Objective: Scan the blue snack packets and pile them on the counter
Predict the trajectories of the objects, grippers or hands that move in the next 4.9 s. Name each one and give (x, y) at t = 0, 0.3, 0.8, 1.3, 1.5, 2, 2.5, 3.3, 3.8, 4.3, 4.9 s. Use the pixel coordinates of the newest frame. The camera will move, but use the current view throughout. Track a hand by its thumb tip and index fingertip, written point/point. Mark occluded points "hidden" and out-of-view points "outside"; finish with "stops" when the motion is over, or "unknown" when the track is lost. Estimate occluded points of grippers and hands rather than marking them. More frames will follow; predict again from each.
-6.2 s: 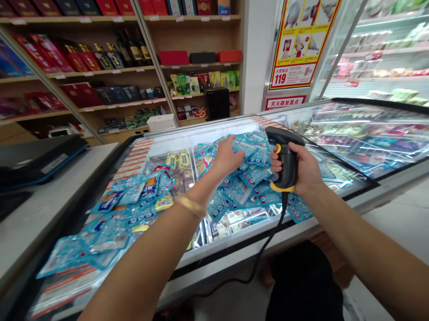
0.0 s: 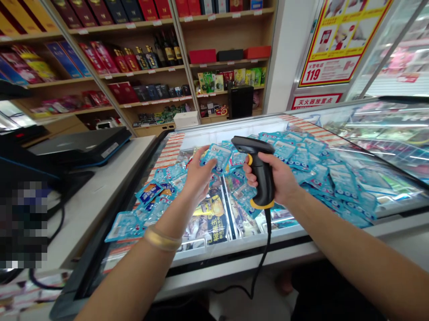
black and yellow barcode scanner: (261, 169) (319, 154) (319, 157) (232, 179) (235, 183) (236, 186) (234, 190) (325, 156) (339, 158) (239, 176) (232, 191)
blue snack packet: (217, 158) (259, 140) (265, 147) hidden hidden hidden hidden hidden hidden hidden hidden
blue snack packet: hidden hidden hidden (201, 179) (203, 175) (204, 172) (203, 173) (264, 137) (279, 146) hidden hidden
left hand: (218, 161)/(211, 148) (261, 140)/(254, 131) (257, 152)/(253, 142) (200, 175)/(188, 168) (209, 183)/(193, 171) (205, 176)/(203, 169) (204, 177)/(205, 171) (264, 137)/(258, 124) (277, 151)/(270, 139) (193, 170)/(189, 164) (189, 190)/(176, 175)
right hand: (255, 155)/(249, 162) (318, 138)/(307, 145) (317, 140)/(306, 147) (224, 166)/(220, 172) (227, 172)/(223, 178) (229, 174)/(224, 181) (225, 177)/(223, 186) (324, 139)/(314, 145) (338, 142)/(328, 148) (230, 161)/(228, 168) (225, 178)/(222, 184)

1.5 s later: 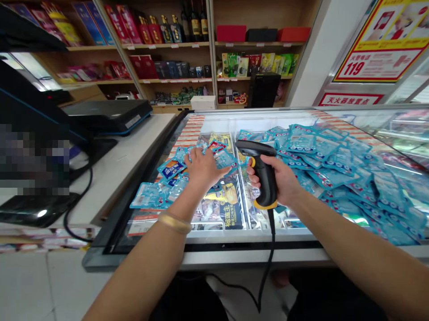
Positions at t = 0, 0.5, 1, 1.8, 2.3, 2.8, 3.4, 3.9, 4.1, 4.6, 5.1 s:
black and yellow barcode scanner: (264, 171) (267, 173) (265, 178) (383, 156) (398, 161) (271, 164) (261, 178) (264, 179) (262, 182) (261, 183) (345, 157)
blue snack packet: (223, 160) (227, 156) (225, 157) (302, 126) (314, 139) hidden hidden hidden hidden hidden hidden
blue snack packet: hidden hidden hidden hidden hidden hidden (203, 162) (218, 161) (219, 162) (220, 163) (277, 134)
left hand: (229, 168)/(213, 154) (228, 160)/(226, 152) (227, 161)/(227, 155) (302, 126)/(296, 111) (311, 144)/(304, 131) (215, 152)/(210, 145) (208, 172)/(196, 155) (221, 163)/(216, 161) (220, 164)/(217, 163) (222, 165)/(217, 159) (278, 133)/(271, 122)
right hand: (257, 157)/(251, 164) (262, 159)/(253, 166) (257, 162)/(251, 172) (388, 135)/(369, 141) (403, 141)/(383, 147) (265, 146)/(260, 154) (255, 163)/(249, 170) (256, 164)/(249, 171) (254, 165)/(246, 173) (251, 166)/(245, 176) (344, 137)/(330, 145)

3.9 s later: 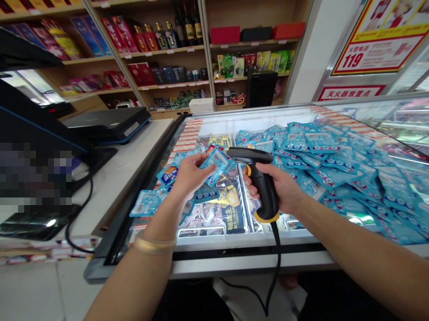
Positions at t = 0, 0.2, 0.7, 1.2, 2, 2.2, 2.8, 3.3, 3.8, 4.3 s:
black and yellow barcode scanner: (263, 181) (261, 184) (260, 185) (346, 154) (373, 153) (307, 155) (265, 175) (265, 177) (265, 176) (263, 182)
blue snack packet: (217, 164) (217, 165) (218, 166) (275, 134) hidden hidden hidden hidden hidden hidden
blue snack packet: hidden hidden hidden hidden hidden hidden (225, 164) (216, 158) (213, 156) (221, 162)
left hand: (219, 166)/(214, 165) (219, 167)/(216, 166) (221, 168)/(215, 162) (275, 133)/(268, 122) (265, 143)/(260, 129) (223, 150)/(218, 139) (233, 174)/(226, 158) (215, 151)/(212, 166) (223, 158)/(213, 156) (224, 167)/(217, 173)
right hand: (253, 166)/(247, 174) (251, 168)/(244, 176) (248, 169)/(244, 178) (344, 134)/(330, 142) (376, 130)/(356, 139) (304, 133)/(294, 142) (257, 160)/(251, 167) (256, 162)/(252, 169) (257, 160)/(251, 169) (255, 168)/(247, 176)

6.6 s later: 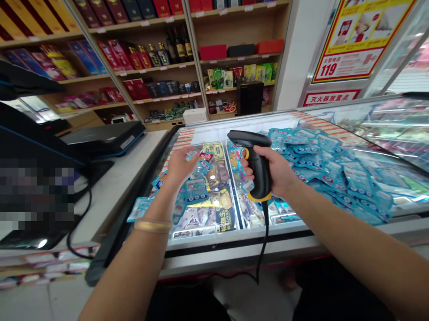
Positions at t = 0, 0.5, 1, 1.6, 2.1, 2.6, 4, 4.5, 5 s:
black and yellow barcode scanner: (258, 163) (243, 179) (243, 180) (244, 181) (241, 186) (272, 168) (270, 170) (241, 199) (242, 195)
blue snack packet: hidden (204, 170) (203, 167) (196, 162) (199, 164) (212, 149) hidden hidden hidden
blue snack packet: hidden hidden hidden (197, 193) (197, 193) (197, 193) (197, 193) (199, 192) (201, 173)
left hand: (198, 155)/(197, 150) (207, 175)/(197, 169) (208, 175)/(195, 166) (196, 159)/(193, 160) (200, 159)/(194, 160) (214, 146)/(205, 142) (211, 173)/(206, 170) (198, 204)/(192, 185) (206, 178)/(199, 172)
right hand: (250, 147)/(246, 155) (236, 168)/(232, 174) (235, 168)/(232, 175) (235, 168)/(231, 176) (230, 173)/(230, 181) (264, 153)/(257, 161) (260, 154)/(256, 162) (228, 188)/(228, 197) (231, 183)/(230, 192)

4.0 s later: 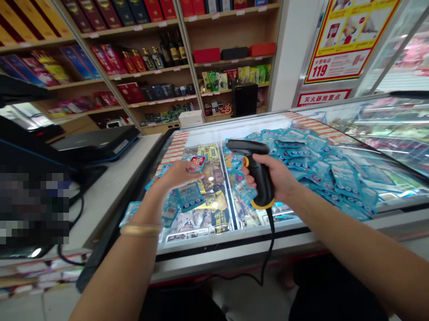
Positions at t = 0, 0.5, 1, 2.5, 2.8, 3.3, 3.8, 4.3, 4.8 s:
black and yellow barcode scanner: (259, 171) (232, 201) (232, 197) (319, 163) (357, 160) (349, 159) (295, 179) (228, 228) (231, 229)
blue snack packet: (190, 195) (192, 195) (193, 177) (257, 136) (283, 133) (295, 133) hidden hidden hidden
left hand: (204, 176)/(199, 173) (193, 207)/(186, 188) (199, 181)/(193, 175) (257, 138)/(248, 133) (282, 136)/(279, 128) (283, 131)/(287, 139) (197, 168)/(196, 161) (181, 210)/(165, 195) (176, 210)/(159, 191)
right hand: (249, 157)/(246, 164) (220, 191)/(220, 199) (222, 186)/(222, 194) (317, 147)/(305, 153) (356, 144)/(344, 147) (348, 143)/(335, 148) (290, 163)/(280, 168) (217, 210)/(216, 218) (220, 213)/(219, 219)

